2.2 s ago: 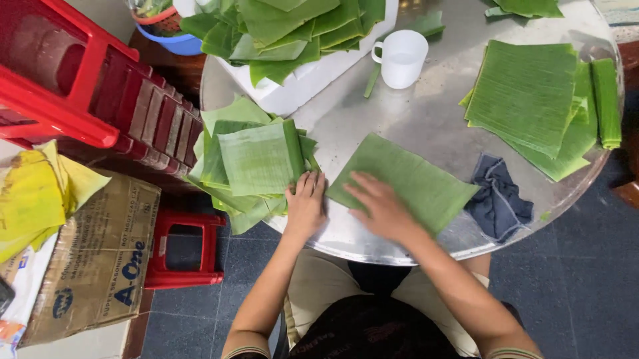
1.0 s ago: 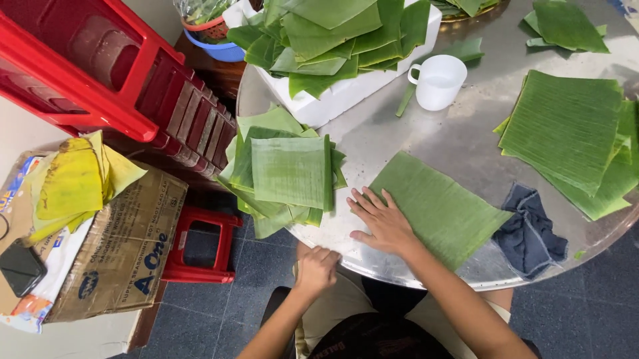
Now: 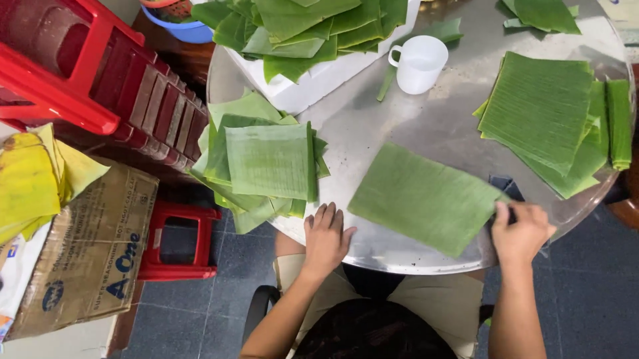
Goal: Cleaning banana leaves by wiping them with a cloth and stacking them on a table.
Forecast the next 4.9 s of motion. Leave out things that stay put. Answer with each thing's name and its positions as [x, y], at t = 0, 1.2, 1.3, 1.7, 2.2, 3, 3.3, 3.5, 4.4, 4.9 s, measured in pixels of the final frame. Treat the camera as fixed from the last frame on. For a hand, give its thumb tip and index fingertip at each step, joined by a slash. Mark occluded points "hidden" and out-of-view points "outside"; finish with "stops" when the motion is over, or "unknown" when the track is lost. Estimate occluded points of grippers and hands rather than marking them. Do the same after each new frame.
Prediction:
green banana leaf piece: [424, 197] [434, 186] [433, 186] [435, 183] [429, 191] [425, 202] [428, 201] [420, 191] [421, 190] [413, 194]
dark blue-grey cloth: [507, 197] [378, 179] [378, 177] [372, 174] [377, 175] [387, 175] [404, 180] [395, 169] [435, 218] [435, 154]
left hand: [354, 228]/[339, 211] [366, 209]/[362, 189] [369, 211]/[363, 190] [371, 211]/[364, 195] [369, 209]/[366, 191] [363, 206]/[365, 191] [364, 204]/[366, 189] [367, 197]/[366, 181] [392, 215]/[365, 180] [394, 223]/[363, 183]
right hand: [500, 202]/[508, 204] [364, 180]/[366, 171] [365, 184]/[365, 168] [356, 183]/[358, 168] [388, 142]/[399, 139] [373, 183]/[371, 178] [391, 189]/[391, 185] [383, 175]/[384, 174] [415, 209]/[415, 205] [430, 159]/[429, 155]

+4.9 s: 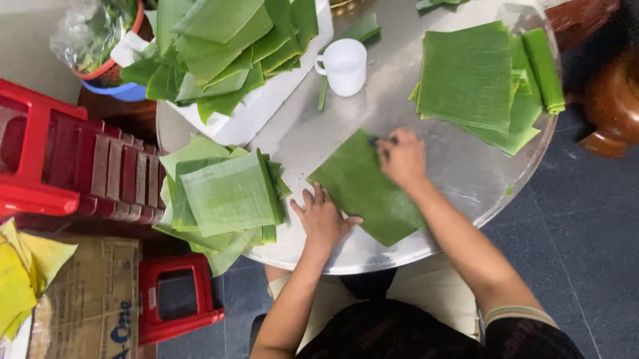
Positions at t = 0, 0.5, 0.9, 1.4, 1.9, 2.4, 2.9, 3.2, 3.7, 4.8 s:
green banana leaf piece: [374, 186] [377, 183] [374, 187] [376, 183] [372, 177] [239, 1] [205, 58] stops
dark blue-grey cloth: [382, 145] [403, 161] [420, 174] [445, 172] [462, 186] [464, 189] [466, 188] [465, 191] [463, 189] [335, 137]
green banana leaf piece: [466, 77] [466, 77] [466, 77] [466, 77] [466, 77] [466, 77] [466, 77] [466, 77] [426, 114] [366, 190]
left hand: [361, 220]/[323, 190] [361, 224]/[324, 188] [363, 225]/[324, 190] [360, 225]/[339, 191] [366, 212]/[376, 210] [161, 40]/[165, 36] [228, 77]/[227, 75] [424, 120]/[435, 88] [411, 175]/[408, 148] [321, 220]/[320, 220]
right hand: [382, 149]/[381, 146] [368, 175]/[376, 172] [415, 179]/[414, 170] [441, 179]/[443, 168] [460, 187]/[464, 175] [463, 189]/[464, 179] [463, 187]/[465, 176] [463, 191]/[465, 180] [460, 190]/[463, 180] [339, 142]/[341, 139]

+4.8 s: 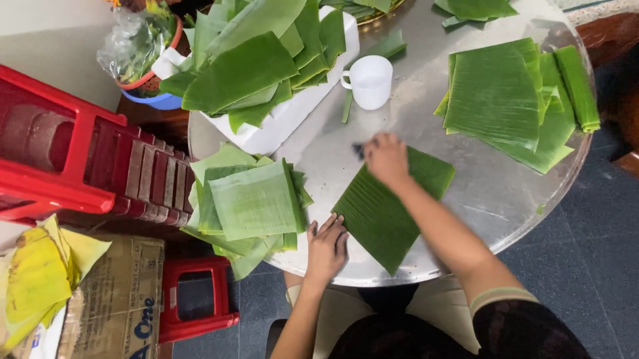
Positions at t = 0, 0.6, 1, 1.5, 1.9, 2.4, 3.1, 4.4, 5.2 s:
dark blue-grey cloth: [363, 151] [380, 251] [365, 217] [401, 158] [451, 146] [402, 163] [479, 187] [340, 201] [339, 206]
green banana leaf piece: [393, 204] [396, 197] [395, 202] [388, 207] [394, 205] [398, 210] [401, 205] [403, 217] [399, 212]
left hand: [348, 233]/[348, 233] [350, 236]/[348, 220] [372, 246]/[351, 219] [376, 248]/[352, 220] [372, 249]/[352, 220] [371, 256]/[349, 219] [345, 210]/[344, 199] [343, 226]/[337, 212] [335, 222]/[333, 212]
right hand: [367, 156]/[369, 153] [376, 252]/[368, 245] [370, 223]/[365, 218] [397, 174]/[394, 173] [447, 155]/[448, 146] [408, 175]/[408, 168] [476, 190]/[483, 173] [343, 207]/[334, 193] [347, 218]/[340, 212]

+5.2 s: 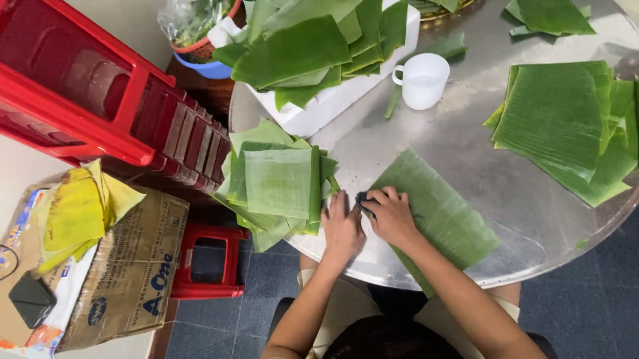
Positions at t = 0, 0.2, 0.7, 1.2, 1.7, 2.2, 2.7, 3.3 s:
dark blue-grey cloth: [366, 201] [376, 217] [414, 267] [393, 173] [394, 169] [396, 169] [410, 220] [415, 187]
green banana leaf piece: [427, 219] [429, 222] [427, 221] [426, 228] [424, 230] [423, 232] [424, 229] [430, 220]
left hand: [360, 217]/[360, 206] [362, 217]/[360, 207] [378, 226]/[361, 207] [375, 231]/[362, 211] [376, 231]/[362, 212] [375, 233]/[359, 213] [375, 231]/[360, 210] [391, 236]/[374, 211]
right hand: [373, 215]/[366, 207] [383, 231]/[375, 224] [414, 269]/[410, 266] [394, 181]/[391, 175] [392, 180]/[393, 176] [396, 180]/[393, 170] [421, 175]/[439, 169] [414, 185]/[421, 173]

